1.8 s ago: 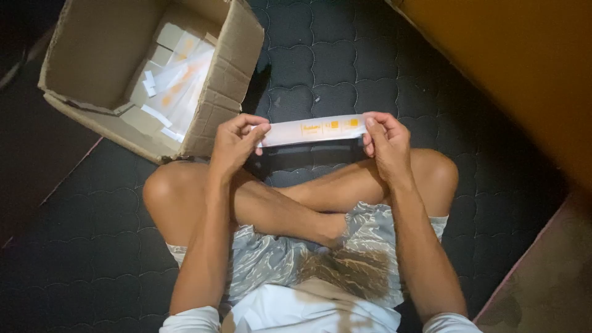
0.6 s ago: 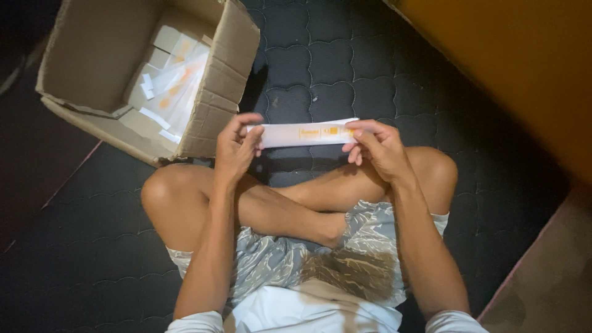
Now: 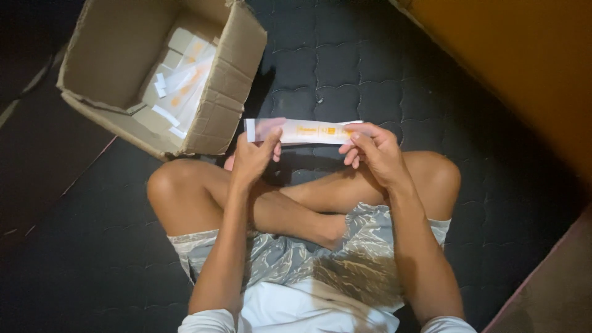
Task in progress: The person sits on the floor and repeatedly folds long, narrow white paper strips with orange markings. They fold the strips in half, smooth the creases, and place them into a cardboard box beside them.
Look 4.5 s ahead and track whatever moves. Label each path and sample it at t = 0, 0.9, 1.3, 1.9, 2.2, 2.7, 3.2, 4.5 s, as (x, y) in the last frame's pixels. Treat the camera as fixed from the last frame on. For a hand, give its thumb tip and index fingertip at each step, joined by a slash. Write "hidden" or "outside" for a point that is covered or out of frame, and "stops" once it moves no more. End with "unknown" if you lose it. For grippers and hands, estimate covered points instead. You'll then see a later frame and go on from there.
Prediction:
white strip with orange markings: (303, 130) (306, 145) (298, 156) (245, 131) (260, 131) (278, 142) (306, 132) (308, 151)
left hand: (280, 129)/(284, 124) (306, 145)/(304, 138) (301, 141)/(306, 147) (227, 118)/(240, 114) (245, 119)/(256, 112) (297, 136)/(302, 127) (246, 128)/(256, 119) (319, 159)/(319, 148)
right hand: (353, 135)/(345, 125) (308, 155)/(308, 156) (302, 163)/(301, 168) (330, 142)/(324, 136) (311, 147)/(307, 135) (330, 144)/(326, 136) (363, 127)/(358, 123) (336, 116)/(332, 118)

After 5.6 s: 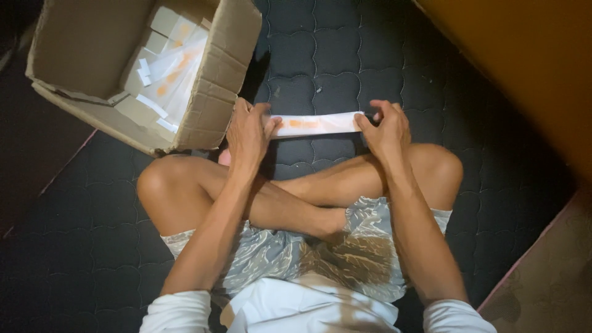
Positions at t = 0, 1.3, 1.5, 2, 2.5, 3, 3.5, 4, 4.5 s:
open cardboard box: (146, 68) (148, 69) (165, 65) (176, 70) (178, 65) (166, 64) (162, 67) stops
white strip with orange markings: hidden hidden hidden hidden (227, 90) (231, 94) (210, 89) (312, 128) (305, 142)
left hand: (278, 121)/(268, 109) (216, 102)/(210, 93) (237, 119)/(219, 111) (216, 116)/(198, 101) (224, 117)/(209, 107) (232, 111)/(231, 120) (203, 112)/(206, 95) (274, 146)/(286, 141) (249, 138)/(266, 107)
right hand: (358, 118)/(373, 105) (256, 112)/(270, 88) (232, 116)/(252, 103) (238, 125)/(250, 115) (239, 127)/(252, 116) (222, 122)/(255, 103) (247, 117)/(268, 87) (358, 111)/(350, 103) (356, 126)/(346, 115)

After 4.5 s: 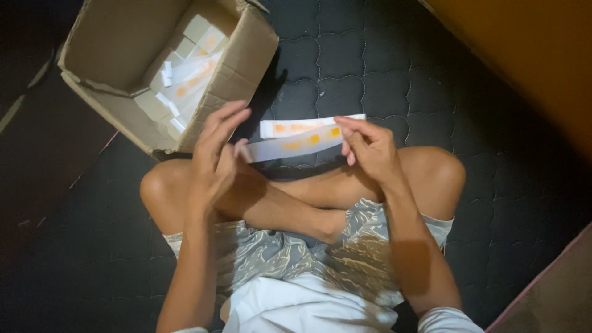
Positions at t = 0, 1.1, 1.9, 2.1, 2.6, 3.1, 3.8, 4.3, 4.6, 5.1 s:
white strip with orange markings: (296, 145) (308, 124) (303, 124) (283, 135) (291, 131) (292, 169) (273, 146) (289, 187) (310, 156) (309, 150)
left hand: (236, 141)/(249, 111) (263, 122)/(270, 120) (267, 140)/(260, 120) (305, 134)/(305, 159) (240, 125)/(253, 113) (254, 129)/(272, 133) (246, 98)/(263, 98) (317, 165)/(316, 192) (283, 164)/(289, 170) (270, 153)/(276, 157)
right hand: (347, 130)/(337, 119) (336, 121)/(333, 106) (347, 122)/(342, 118) (330, 131)/(325, 126) (350, 124)/(336, 121) (331, 136)/(325, 129) (304, 183)/(300, 199) (308, 145)/(302, 144) (360, 123)/(354, 122) (368, 123)/(360, 121)

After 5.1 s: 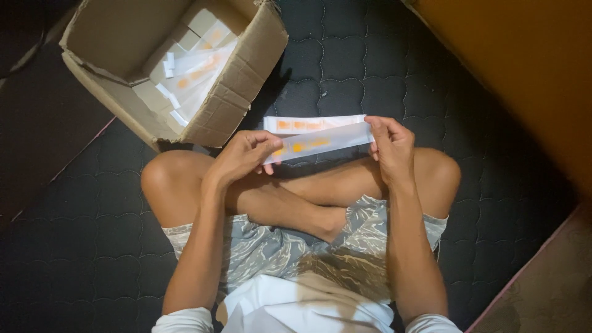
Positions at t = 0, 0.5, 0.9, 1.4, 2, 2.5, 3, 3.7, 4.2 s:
white strip with orange markings: (319, 142) (341, 143) (319, 136) (314, 136) (312, 153) (310, 156) (268, 136) (304, 151) (304, 145)
left hand: (281, 144)/(286, 148) (295, 141)/(302, 144) (274, 138)/(279, 142) (263, 143)/(270, 134) (319, 159)/(318, 156) (317, 147)/(309, 146) (240, 107)/(237, 117) (273, 142)/(278, 138) (264, 140)/(270, 136)
right hand: (376, 119)/(367, 118) (326, 136)/(318, 135) (358, 126)/(353, 123) (385, 119)/(362, 123) (318, 156)/(326, 114) (328, 143)/(314, 137) (320, 166)/(317, 163) (361, 148)/(357, 142) (364, 137)/(358, 132)

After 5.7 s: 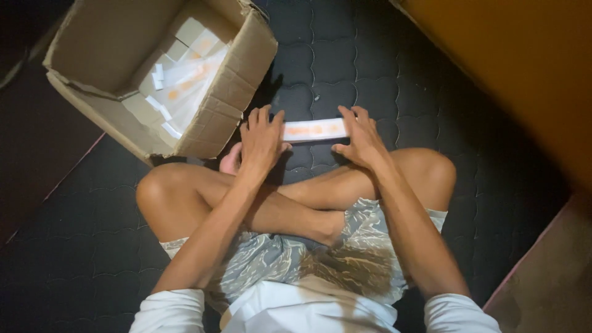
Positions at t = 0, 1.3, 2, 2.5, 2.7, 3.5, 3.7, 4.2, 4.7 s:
open cardboard box: (161, 74) (161, 74) (161, 74) (170, 70) (179, 66) (130, 64) (139, 63) (122, 43) (122, 43)
white strip with orange markings: hidden hidden hidden hidden (214, 83) (183, 52) (223, 68) (313, 140) (305, 122)
left hand: (286, 149)/(282, 114) (307, 149)/(302, 119) (303, 137)/(291, 106) (209, 109)/(204, 97) (224, 119)/(207, 101) (164, 75)/(167, 70) (191, 89)/(200, 84) (290, 147)/(290, 136) (280, 134)/(280, 132)
right hand: (336, 150)/(340, 108) (324, 145)/(325, 119) (319, 153)/(319, 111) (224, 114)/(262, 90) (231, 120)/(268, 99) (188, 107)/(233, 77) (224, 98)/(241, 75) (352, 125)/(343, 112) (357, 107)/(352, 93)

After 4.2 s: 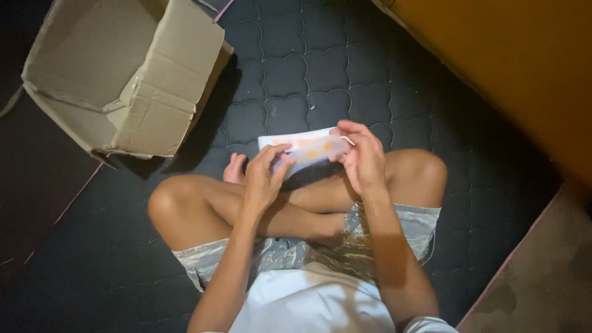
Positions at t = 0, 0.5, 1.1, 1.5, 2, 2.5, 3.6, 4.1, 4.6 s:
open cardboard box: (128, 76) (128, 76) (129, 88) (145, 103) (126, 98) stops
white strip with orange markings: (313, 152) (305, 137) (279, 139) (280, 140) (300, 135) (308, 156) (327, 171) (297, 169) (278, 165)
left hand: (292, 160)/(291, 149) (281, 149)/(281, 148) (179, 118)/(160, 114) (231, 120)/(205, 109) (297, 141)/(297, 137) (310, 146)/(317, 151) (297, 167)/(305, 162) (260, 167)/(264, 154) (304, 154)/(312, 147)
right hand: (349, 136)/(340, 123) (353, 123)/(348, 106) (303, 142)/(301, 90) (299, 140)/(308, 89) (317, 135)/(328, 104) (319, 145)/(313, 137) (301, 171)/(295, 156) (355, 167)/(344, 157) (339, 158)/(330, 150)

